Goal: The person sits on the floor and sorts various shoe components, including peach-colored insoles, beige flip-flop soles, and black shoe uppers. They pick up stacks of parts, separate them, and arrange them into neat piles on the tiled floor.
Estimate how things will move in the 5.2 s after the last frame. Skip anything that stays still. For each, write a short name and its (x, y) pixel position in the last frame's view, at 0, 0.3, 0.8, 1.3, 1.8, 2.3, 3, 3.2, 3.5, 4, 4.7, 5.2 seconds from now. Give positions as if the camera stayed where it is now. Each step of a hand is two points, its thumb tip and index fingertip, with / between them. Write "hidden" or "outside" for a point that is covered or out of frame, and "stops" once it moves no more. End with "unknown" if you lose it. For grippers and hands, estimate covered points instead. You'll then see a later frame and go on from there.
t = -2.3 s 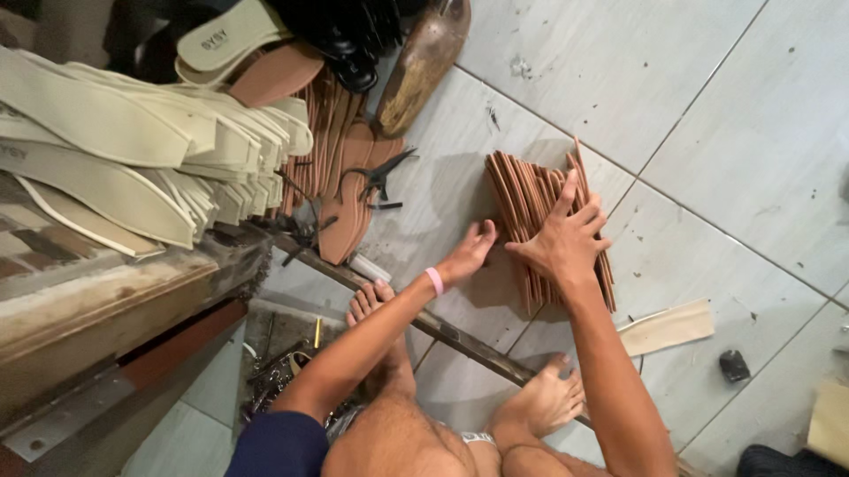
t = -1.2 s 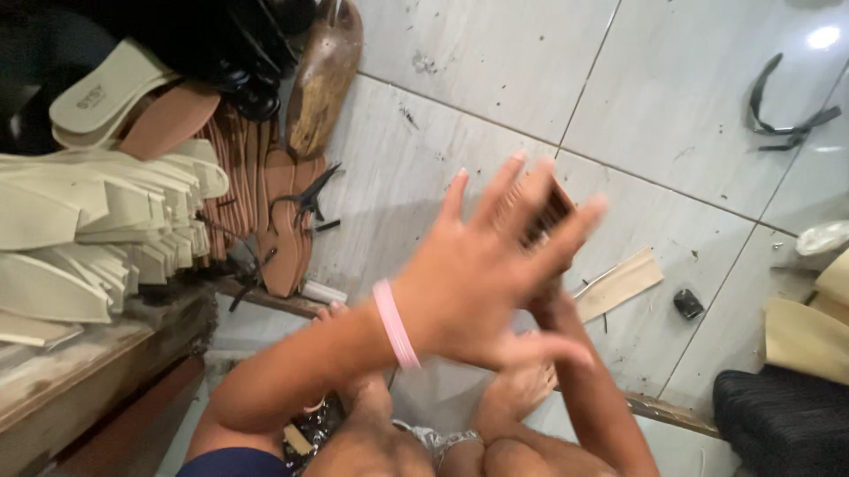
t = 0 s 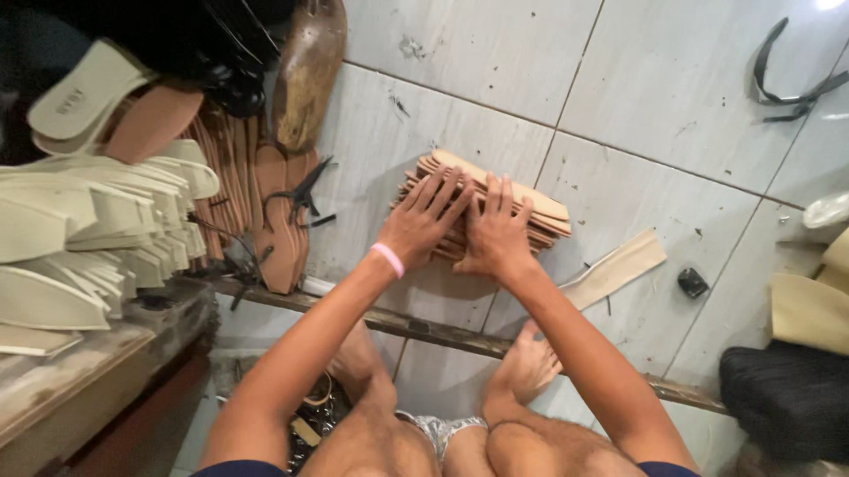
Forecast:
large stack of peach insoles: (480, 212) (474, 224) (560, 185) (578, 174) stops
pair of peach insoles: (283, 219) (283, 219) (277, 209) (281, 206) (419, 255) (467, 212) (490, 196) stops
black sandal strap: (301, 196) (301, 196) (301, 196) (301, 196) (434, 257) (451, 270) (447, 262) (448, 270) stops
medium stack of peach insoles: (232, 172) (232, 172) (232, 172) (232, 172) (232, 172) (232, 172) (213, 192) (213, 190) (214, 205) (197, 261) (343, 182) (357, 191)
left hand: (442, 231)/(467, 185) (448, 256)/(463, 185) (292, 253)/(226, 234) (303, 249)/(231, 236) (428, 325)/(380, 275) (308, 208)/(234, 184) (236, 166)/(205, 123) (229, 162)/(197, 129) (264, 207)/(218, 167) (213, 264)/(201, 240) (207, 226)/(204, 187) (382, 241)/(381, 193)
right hand: (456, 270)/(476, 184) (455, 271)/(474, 183) (579, 185)/(557, 178) (601, 173)/(644, 133) (416, 296)/(420, 269) (455, 253)/(467, 225) (434, 266)/(435, 241) (434, 280)/(434, 258) (402, 277)/(399, 255) (310, 260)/(317, 205) (360, 220)/(374, 168) (371, 253)/(390, 211)

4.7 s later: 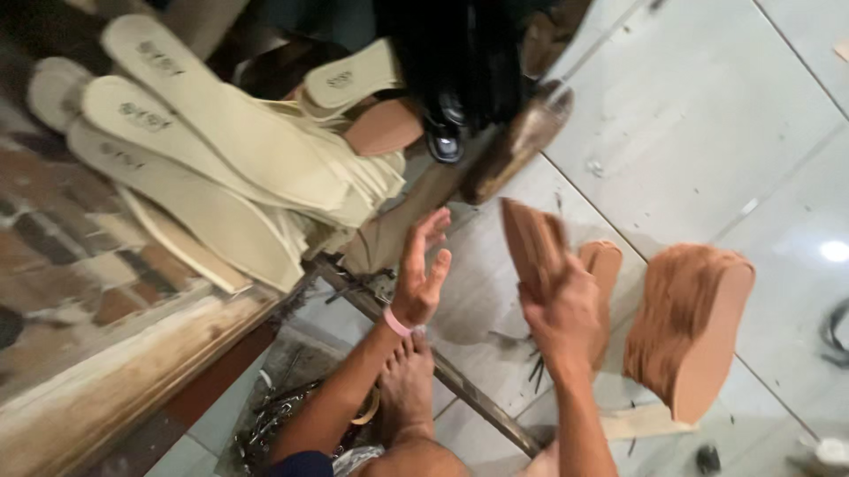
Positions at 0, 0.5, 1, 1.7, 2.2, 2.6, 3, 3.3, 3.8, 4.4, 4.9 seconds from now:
medium stack of peach insoles: (541, 258) (543, 269) (544, 277) (539, 284) (601, 306) (609, 315) (637, 323) (636, 330) (624, 317) stops
single peach insole: (385, 127) (385, 127) (385, 127) (385, 127) (385, 127) (385, 127) (385, 127) (385, 127) (385, 127) (381, 127) (375, 99)
left hand: (445, 254)/(441, 212) (616, 351)/(646, 318) (505, 246)/(502, 220) (520, 269)/(495, 235) (610, 301)/(583, 282) (614, 312)/(581, 281) (625, 310)/(606, 276) (626, 305)/(608, 278) (396, 215)/(405, 192) (391, 207)/(390, 197) (388, 190)/(396, 167)
right hand: (523, 289)/(568, 258) (502, 315)/(538, 287) (530, 310)/(569, 283) (524, 327)/(564, 292) (653, 452)/(652, 412) (759, 348)/(731, 325) (706, 334)/(677, 317) (734, 346)/(700, 321) (671, 397)/(647, 362) (435, 171)/(423, 130) (406, 121)/(402, 95)

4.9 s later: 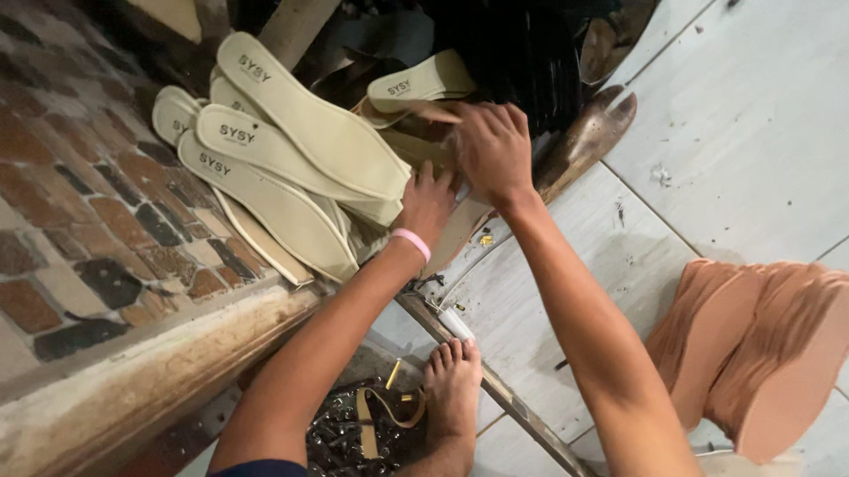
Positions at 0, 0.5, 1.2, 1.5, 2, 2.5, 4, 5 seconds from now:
bundle of tan-backed peach insoles: hidden (423, 142) (430, 162) (430, 159) (524, 213) (811, 349) (647, 382) (628, 383)
single peach insole: (435, 114) (466, 215) (419, 148) (415, 146) (534, 217) (848, 332) hidden hidden
stack of cream SYSY insoles: (292, 166) (281, 157) (273, 157) (269, 155) (271, 155) (289, 146) (338, 206) (338, 206)
left hand: (443, 200)/(452, 179) (426, 195)/(428, 184) (423, 193)/(425, 174) (420, 204)/(426, 175) (431, 207)/(432, 180) (455, 198)/(454, 164) (599, 329)/(605, 316) (519, 272)/(566, 261)
right hand: (463, 132)/(460, 107) (488, 212)/(483, 209) (403, 177)/(420, 169) (395, 170)/(417, 160) (515, 209)/(567, 187) (809, 323)/(835, 294) (583, 424)/(550, 403) (599, 410)/(636, 371)

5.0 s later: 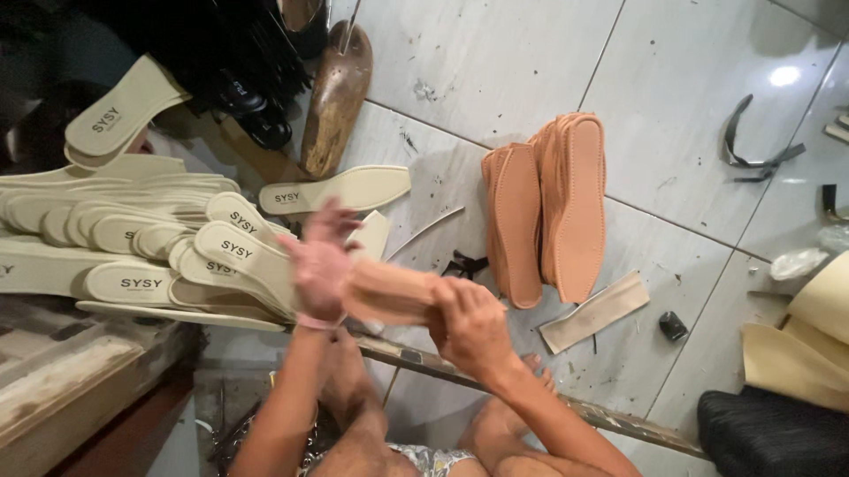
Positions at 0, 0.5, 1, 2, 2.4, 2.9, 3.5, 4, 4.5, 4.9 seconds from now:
large stack of peach insoles: (573, 205) (573, 205) (573, 205) (573, 205) (573, 205) (582, 209) (589, 210) (582, 208) (584, 213) (588, 220)
bundle of tan-backed peach insoles: (398, 294) (412, 328) (455, 291) (468, 288) (541, 223) (564, 229) (549, 228) (542, 224) (536, 230) (539, 239)
left hand: (287, 240)/(340, 209) (364, 259)/(378, 232) (471, 383)/(493, 337) (434, 330)/(432, 290) (532, 254)/(515, 225) (549, 255)/(528, 224) (495, 243)/(491, 222) (499, 245)/(515, 234) (487, 264)/(490, 248) (350, 222)/(343, 207)
right hand: (434, 325)/(438, 277) (434, 329)/(433, 303) (424, 324)/(430, 289) (454, 300)/(439, 300) (673, 227)/(665, 204) (618, 227)/(607, 195) (658, 215)/(611, 192) (632, 223)/(575, 207) (638, 245)/(585, 221) (636, 300)/(614, 284)

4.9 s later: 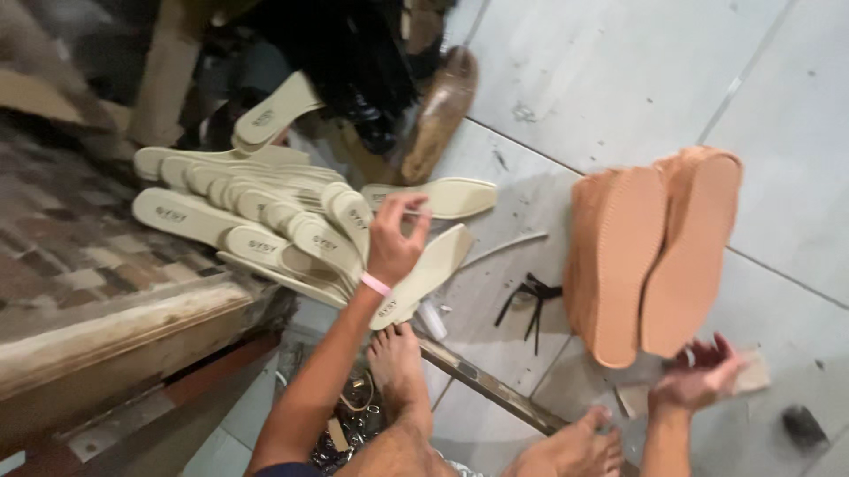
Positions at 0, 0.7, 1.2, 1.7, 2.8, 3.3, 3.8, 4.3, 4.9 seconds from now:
thin bundle of peach insoles: hidden hidden hidden (157, 114) (822, 387) (746, 345) (736, 340) (640, 272) (640, 272)
single peach insole: hidden (371, 175) (371, 175) hidden hidden hidden hidden hidden (399, 190)
left hand: (426, 213)/(423, 199) (292, 149)/(265, 114) (285, 139)/(260, 114) (151, 92)/(103, 89) (514, 317)/(523, 311) (526, 323)/(530, 316) (563, 328)/(559, 282) (523, 292)/(521, 266) (390, 168)/(392, 172)
right hand: (745, 364)/(718, 340) (392, 329)/(379, 320) (400, 325)/(389, 316) (534, 303)/(547, 284) (765, 394)/(789, 395) (713, 361)/(754, 371) (717, 353)/(774, 326) (658, 297)/(694, 279) (670, 345)/(689, 337)

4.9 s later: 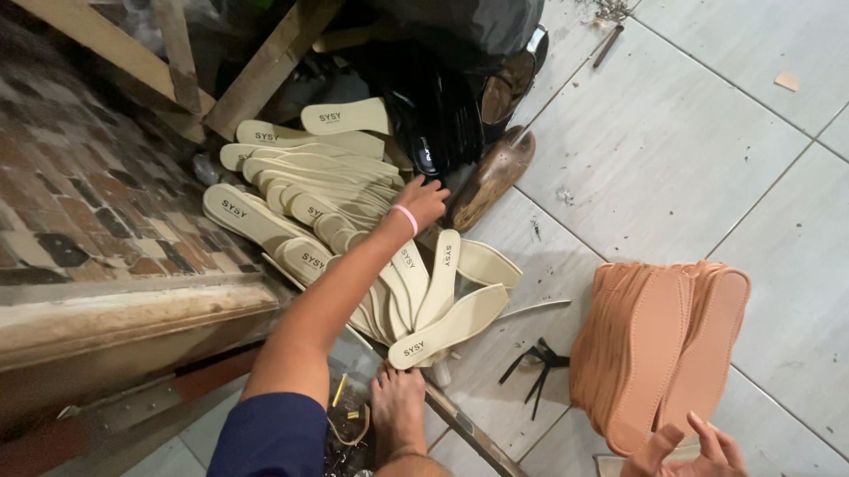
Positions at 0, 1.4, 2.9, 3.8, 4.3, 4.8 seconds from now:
large stack of peach insoles: (710, 344) (710, 344) (689, 339) outside (845, 376) (845, 376)
medium stack of peach insoles: (614, 352) (614, 352) (627, 344) (778, 407) (772, 368) (772, 368)
single peach insole: (431, 228) (658, 353) (660, 354) hidden hidden hidden
stack of glossy black soles: (458, 119) (458, 119) (458, 119) (458, 119) (458, 119) (468, 100)
left hand: (432, 207)/(432, 211) (639, 368)/(639, 354) (604, 354)/(593, 320) (786, 412)/(755, 383) (439, 206)/(428, 185) (442, 145)/(424, 138)
right hand: (674, 423)/(692, 419) (814, 472)/(824, 462) (732, 359)/(700, 334) (723, 391)/(734, 363) (609, 393)/(646, 362) (427, 112)/(481, 62)

